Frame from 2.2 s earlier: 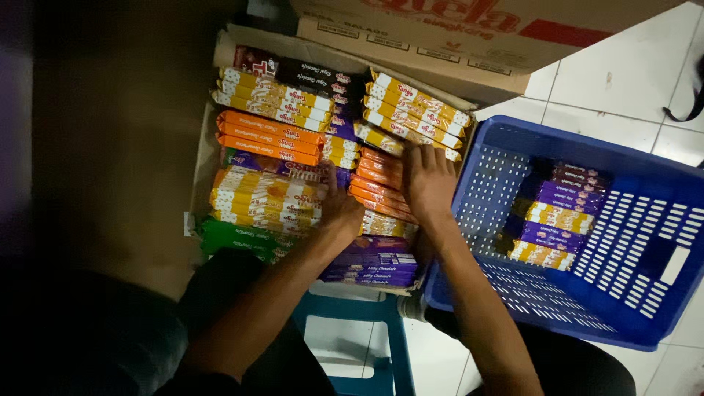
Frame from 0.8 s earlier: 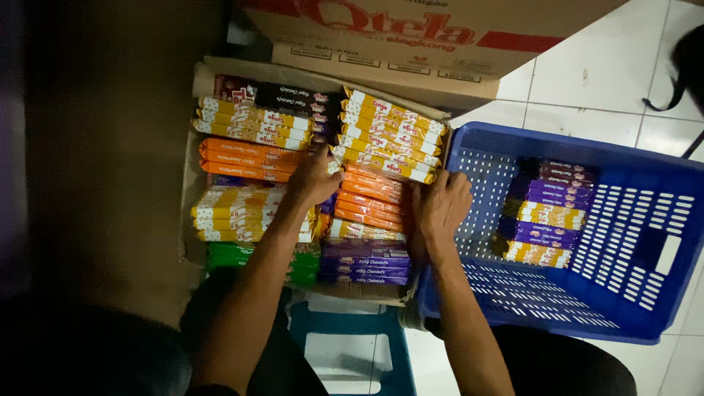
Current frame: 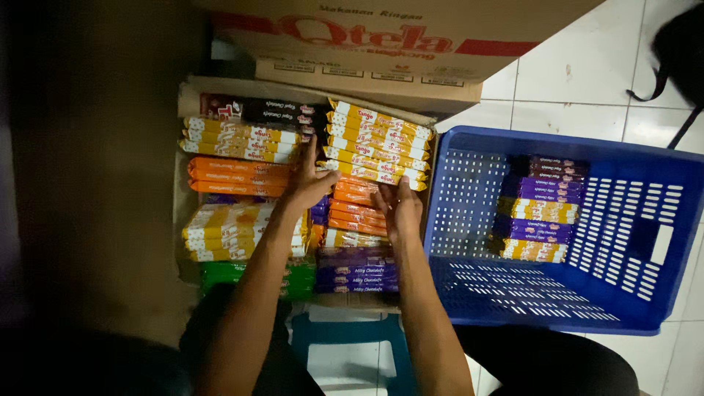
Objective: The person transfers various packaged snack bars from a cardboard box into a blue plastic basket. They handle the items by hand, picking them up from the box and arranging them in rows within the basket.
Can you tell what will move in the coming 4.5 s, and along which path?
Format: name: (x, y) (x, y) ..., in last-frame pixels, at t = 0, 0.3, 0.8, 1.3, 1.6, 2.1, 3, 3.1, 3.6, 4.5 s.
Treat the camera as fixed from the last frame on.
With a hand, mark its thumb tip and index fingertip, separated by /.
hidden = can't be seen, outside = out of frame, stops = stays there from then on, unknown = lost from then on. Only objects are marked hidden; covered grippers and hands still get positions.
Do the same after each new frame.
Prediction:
bunch of purple wafer packs: (359, 277) (359, 277) (359, 277) (349, 283) (347, 221) (363, 198) (372, 202) (372, 202) (372, 204) (373, 198)
left hand: (341, 174)/(317, 139) (347, 192)/(328, 155) (339, 186)/(311, 142) (320, 251)/(321, 206) (307, 229)/(303, 206) (337, 207)/(317, 167) (362, 160)/(338, 125) (361, 156)/(337, 124) (356, 142)/(338, 112) (244, 258)/(243, 213)
right hand: (405, 174)/(397, 180) (409, 175)/(398, 181) (400, 184)/(397, 188) (366, 285)/(357, 256) (389, 228)/(386, 205) (388, 222)/(404, 203) (391, 210)/(390, 213) (392, 210)/(391, 213) (391, 210)/(390, 215) (298, 289)/(291, 260)

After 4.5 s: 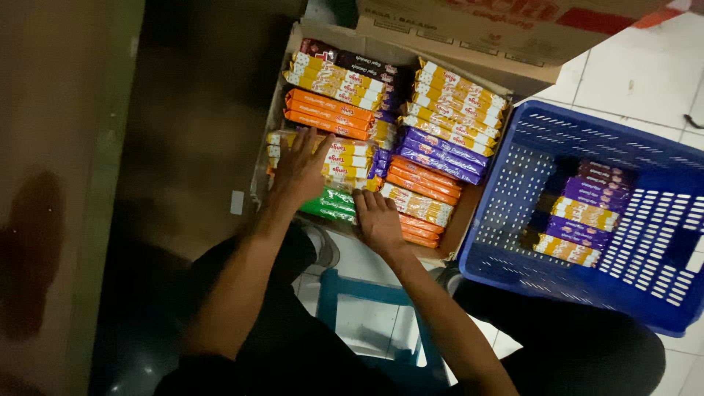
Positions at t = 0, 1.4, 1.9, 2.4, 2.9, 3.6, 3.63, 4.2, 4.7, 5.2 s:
bunch of green wafer packs: (328, 205) (431, 179) stops
bunch of yellow and white wafer packs: (323, 161) (323, 161) (303, 156) (401, 216) (410, 205) (411, 210) (411, 211) (409, 205) stops
left hand: (322, 179)/(333, 136) (408, 205)/(423, 179) (282, 137)/(280, 112) (327, 149)/(325, 150) (386, 216)/(384, 180) (383, 200)/(379, 187) (383, 200)/(380, 188) (389, 204)/(386, 182) (331, 179)/(340, 149) (336, 181)/(344, 168)
right hand: (357, 222)/(357, 193) (419, 206)/(424, 203) (334, 176)/(323, 134) (410, 246)/(419, 212) (424, 213)/(428, 187) (409, 225)/(418, 196) (410, 225)/(419, 195) (400, 219)/(425, 168) (394, 220)/(422, 167) (393, 219)/(424, 167)

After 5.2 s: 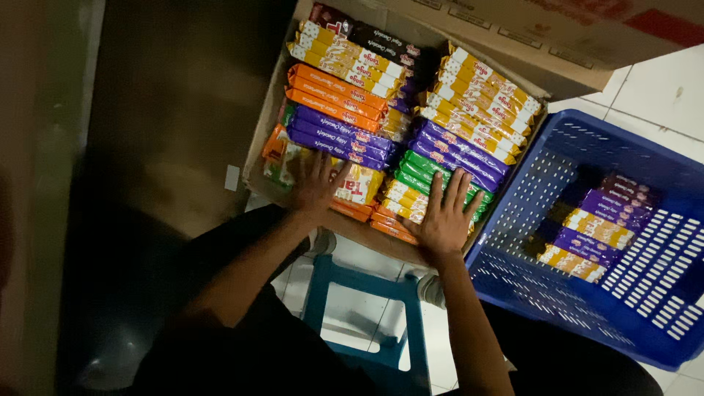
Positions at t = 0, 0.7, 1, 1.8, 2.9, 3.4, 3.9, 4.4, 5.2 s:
yellow and white Tango wafer pack: (334, 178) (339, 176) (341, 177) (340, 181) (413, 271) (414, 228) stops
yellow and white Tango wafer pack: hidden hidden hidden hidden (331, 180) (331, 180) (331, 181) (325, 183) (397, 236)
left hand: (339, 176)/(349, 163) (331, 176)/(341, 158) (339, 169)/(342, 158) (337, 178)/(349, 162) (392, 278)/(400, 259) (375, 230)/(375, 211) (342, 194)/(348, 168) (329, 184)/(328, 162) (363, 231)/(356, 218)
right hand: (397, 224)/(438, 173) (400, 222)/(440, 172) (400, 222)/(440, 172) (395, 223)/(438, 173) (419, 279)/(425, 247) (434, 251)/(447, 245) (443, 239)/(445, 235) (432, 239)/(446, 230) (407, 250)/(414, 235)

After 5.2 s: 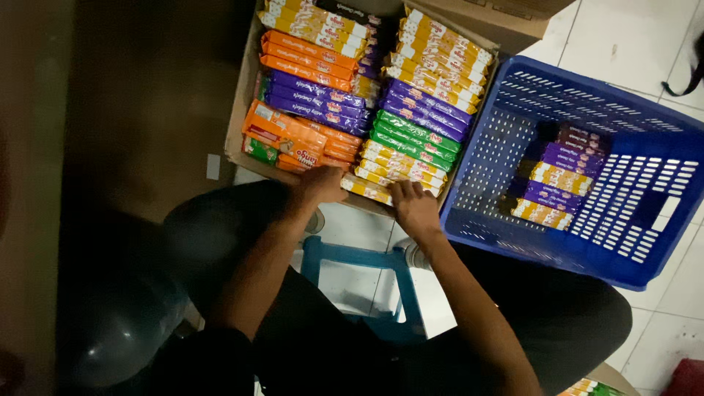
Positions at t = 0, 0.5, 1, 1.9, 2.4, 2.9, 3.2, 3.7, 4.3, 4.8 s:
orange Tango wafer pack: (285, 133) (285, 133) (290, 132) (294, 145) (299, 146) (312, 160) (328, 192) (379, 207) stops
left hand: (346, 193)/(339, 184) (344, 189)/(342, 191) (315, 155)/(272, 110) (306, 154)/(264, 126) (308, 152)/(269, 127) (307, 141)/(287, 141) (323, 163)/(310, 169) (353, 191)/(344, 185) (351, 200)/(348, 187) (352, 197)/(352, 192)
right hand: (388, 206)/(393, 191) (400, 208)/(406, 169) (384, 210)/(405, 159) (383, 209)/(385, 196) (390, 193)/(394, 182) (376, 205)/(388, 164) (355, 221)/(368, 178) (400, 226)/(401, 209) (413, 229)/(420, 216) (378, 234)/(409, 198)

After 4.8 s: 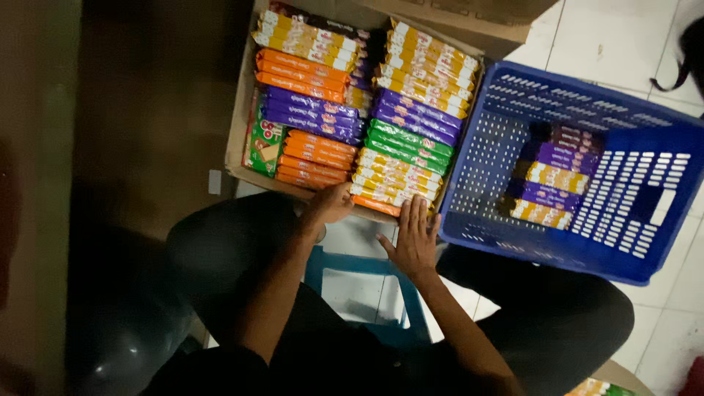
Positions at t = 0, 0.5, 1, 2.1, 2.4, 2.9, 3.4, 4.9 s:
bunch of yellow and white wafer packs: (307, 41) (307, 41) (307, 41) (300, 30) (316, 20) (317, 22) (325, 24) (327, 7)
left hand: (351, 200)/(351, 195) (350, 166)/(337, 167) (304, 67)/(262, 36) (298, 44)/(291, 45) (308, 55)/(301, 39) (309, 45)/(311, 48) (293, 21)/(282, 14) (304, 19)/(303, 23)
right hand: (378, 235)/(406, 197) (376, 180)/(407, 150) (379, 151)/(402, 120) (312, 57)/(317, 14) (329, 54)/outside (344, 50)/outside (356, 57)/(353, 13) (355, 35)/(360, 2)

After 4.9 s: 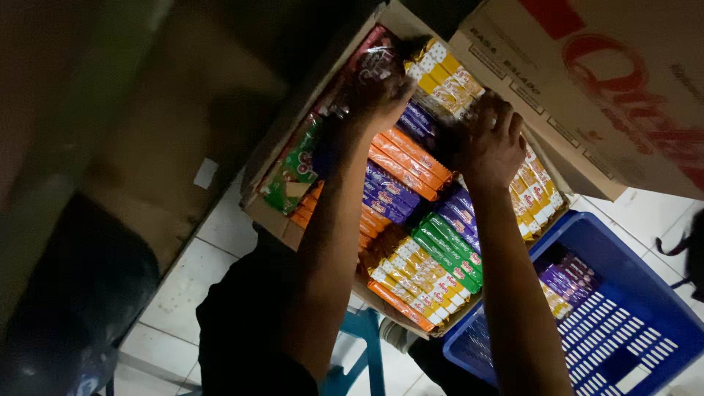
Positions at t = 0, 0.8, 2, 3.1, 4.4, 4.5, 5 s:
bunch of yellow and white wafer packs: (445, 82) (456, 97) stops
bunch of orange wafer packs: (409, 162) (406, 148) (435, 139) (434, 129) stops
bunch of purple wafer packs: (384, 194) (384, 194) (384, 194) (367, 180) (408, 160) stops
left hand: (413, 81)/(402, 75) (394, 116)/(387, 123) (424, 103)/(417, 79) (348, 155)/(326, 158) (506, 362)/(526, 333) (508, 358)/(528, 330) (497, 334)/(500, 327)
right hand: (460, 128)/(487, 100) (404, 178)/(422, 145) (459, 209)/(520, 190) (393, 222)/(407, 187) (464, 341)/(479, 325) (495, 351)/(497, 343) (531, 325)/(530, 326)

